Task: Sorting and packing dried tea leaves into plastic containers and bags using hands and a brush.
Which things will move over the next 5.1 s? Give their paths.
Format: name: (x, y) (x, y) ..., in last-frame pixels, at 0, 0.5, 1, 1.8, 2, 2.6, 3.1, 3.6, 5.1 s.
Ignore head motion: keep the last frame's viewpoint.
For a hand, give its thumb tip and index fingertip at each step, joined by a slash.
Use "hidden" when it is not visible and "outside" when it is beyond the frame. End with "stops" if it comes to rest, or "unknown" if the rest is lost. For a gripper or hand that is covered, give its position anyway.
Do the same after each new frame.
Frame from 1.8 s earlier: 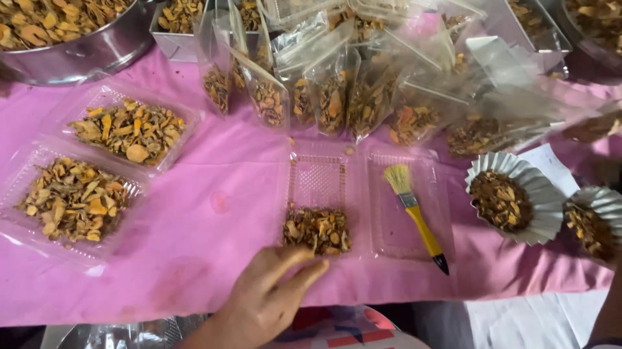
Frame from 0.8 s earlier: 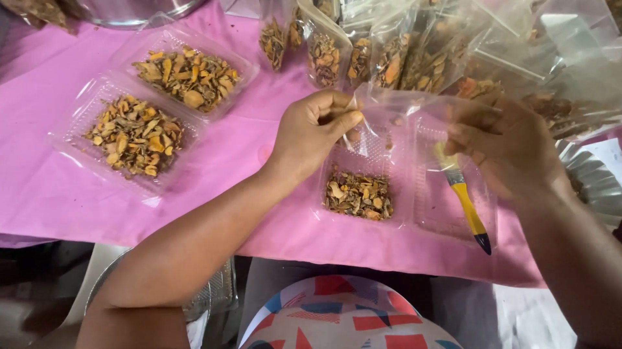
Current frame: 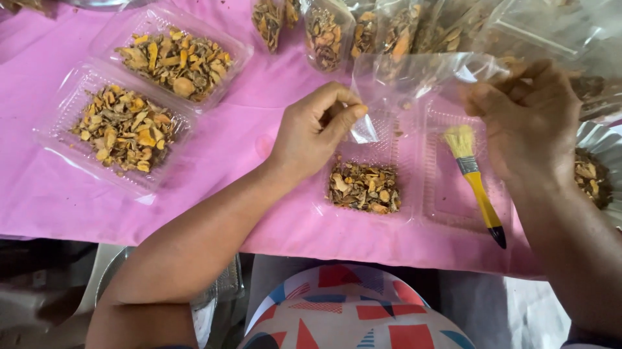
clear plastic zip bag: (413, 92) (396, 95) (408, 125) (341, 118) (339, 119) (333, 111) (332, 115) (338, 115) (350, 133)
pinch of dried tea leaves: hidden hidden hidden hidden hidden hidden (365, 171) (400, 122) hidden
left hand: (363, 114)/(359, 116) (355, 105)/(355, 108) (390, 179)/(405, 79) (338, 162)/(351, 65) (344, 166)/(349, 68) (341, 167)/(337, 55) (335, 173)/(335, 59) (341, 171)/(340, 57) (372, 170)/(357, 59)
right hand: (476, 90)/(503, 81) (462, 124)/(447, 126) (476, 115)/(403, 100) (401, 206)/(381, 173) (387, 206)/(357, 174) (379, 194)/(342, 168) (369, 180)/(352, 170) (413, 138)/(398, 119) (383, 122)/(351, 115)

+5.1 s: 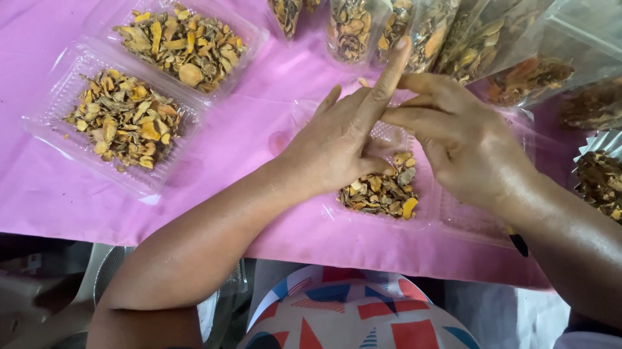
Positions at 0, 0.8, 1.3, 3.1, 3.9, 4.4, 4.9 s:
clear plastic zip bag: (379, 134) (388, 100) (401, 94) (419, 88) (363, 114) stops
pinch of dried tea leaves: hidden (374, 122) (389, 113) (413, 104) hidden hidden hidden
left hand: (396, 173)/(398, 52) (389, 161)/(366, 20) (382, 167)/(363, 22) (382, 139)/(368, 22) (363, 172)/(372, 38) (358, 170)/(369, 36) (358, 171)/(372, 41)
right hand: (419, 124)/(383, 115) (472, 43)/(412, 46) (476, 38)/(461, 7) (465, 120)/(520, 126) (422, 118)/(401, 99) (391, 210)/(352, 189) (399, 181)/(380, 174)

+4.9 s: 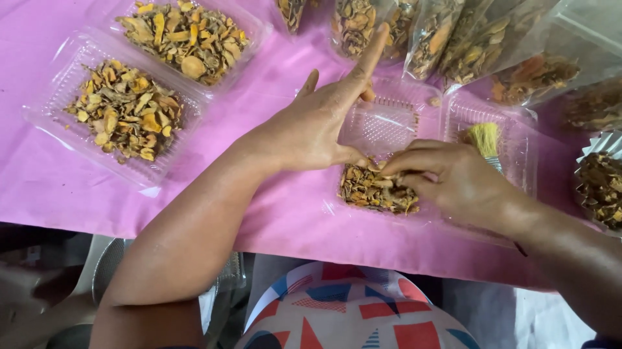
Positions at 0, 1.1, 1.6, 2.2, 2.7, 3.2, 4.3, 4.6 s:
pinch of dried tea leaves: (389, 176) (360, 128) (353, 120) hidden hidden hidden hidden hidden
pinch of dried tea leaves: hidden hidden hidden hidden (389, 174) (449, 125) (361, 123) hidden
left hand: (361, 168)/(379, 36) (374, 170)/(377, 30) (362, 169)/(368, 45) (359, 165)/(371, 39) (363, 165)/(380, 58) (362, 167)/(378, 63) (363, 166)/(380, 73) (370, 168)/(378, 58)
right hand: (402, 179)/(383, 171) (384, 148)/(367, 123) (409, 123)/(409, 123) (402, 204)/(369, 189) (401, 181)/(381, 174) (455, 131)/(436, 115) (400, 113)/(395, 85) (399, 97)/(388, 67)

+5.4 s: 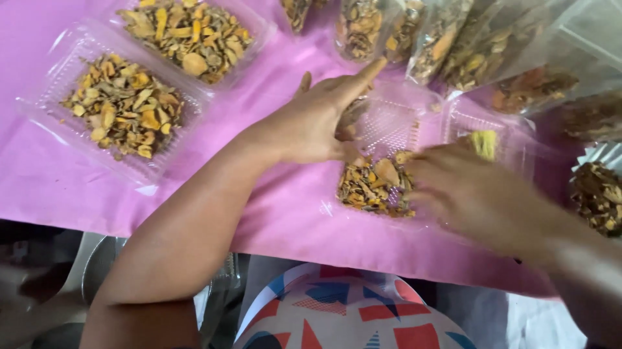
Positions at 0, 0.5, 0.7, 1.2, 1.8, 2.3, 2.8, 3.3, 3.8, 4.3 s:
pinch of dried tea leaves: hidden hidden hidden hidden hidden hidden hidden (374, 187) (438, 155) (416, 88)
left hand: (362, 167)/(386, 59) (362, 172)/(381, 48) (362, 171)/(381, 48) (362, 173)/(378, 44) (369, 171)/(379, 49) (366, 172)/(377, 53) (361, 166)/(381, 51) (362, 170)/(384, 60) (363, 170)/(385, 77) (361, 171)/(385, 76)
right hand: (417, 196)/(407, 169) (398, 203)/(353, 184) (380, 203)/(365, 188) (397, 181)/(378, 167) (429, 102)/(416, 93) (428, 168)/(414, 174) (393, 208)/(348, 189) (399, 198)/(368, 197) (445, 158)/(431, 141) (415, 94)/(405, 73)

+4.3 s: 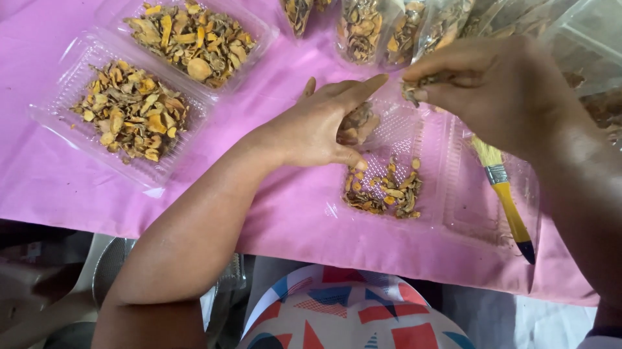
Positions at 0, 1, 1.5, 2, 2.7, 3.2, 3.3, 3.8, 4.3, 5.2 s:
clear plastic zip bag: (363, 121) (360, 104) (363, 109) (362, 110) (368, 110) (367, 117) (368, 117) (364, 117) (366, 115) (365, 122)
pinch of dried tea leaves: (416, 89) (358, 106) hidden hidden hidden hidden hidden hidden hidden hidden
left hand: (363, 173)/(386, 78) (367, 163)/(378, 64) (363, 158)/(379, 58) (365, 161)/(378, 62) (366, 158)/(381, 66) (363, 161)/(381, 74) (363, 163)/(382, 77) (366, 167)/(387, 77) (371, 169)/(391, 95) (369, 177)/(384, 52)
right hand: (415, 96)/(405, 74) (393, 110)/(386, 102) (411, 208)/(393, 166) (436, 207)/(381, 196) (446, 92)/(447, 78) (421, 123)/(403, 120) (414, 108)/(397, 99) (424, 124)/(383, 110) (418, 118)/(400, 126) (408, 122)/(403, 122)

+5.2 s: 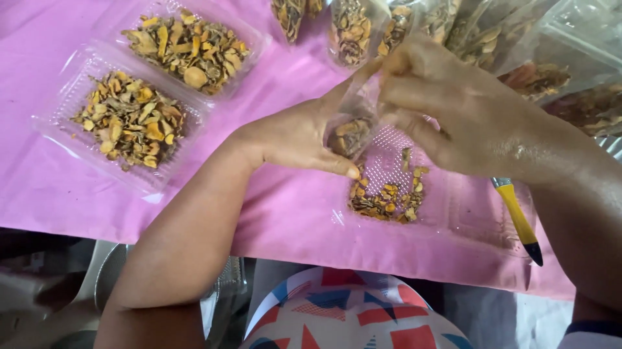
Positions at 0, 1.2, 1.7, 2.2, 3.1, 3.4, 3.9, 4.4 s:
clear plastic zip bag: (354, 124) (333, 119) (340, 110) (337, 110) (335, 114) (336, 120) (341, 121) (335, 119)
pinch of dried tea leaves: hidden hidden hidden hidden hidden (384, 205) (414, 122) (386, 109)
left hand: (361, 177)/(370, 56) (344, 136)/(349, 88) (344, 115)/(360, 84) (344, 106)/(366, 82) (348, 105)/(371, 82) (351, 118)/(369, 86) (355, 131)/(376, 92) (358, 130)/(377, 91)
right hand: (395, 123)/(390, 123) (418, 93)/(416, 100) (377, 141)/(359, 123) (378, 148)/(374, 146) (389, 230)/(360, 213) (392, 211)/(376, 210) (419, 119)/(413, 109) (401, 105)/(383, 100)

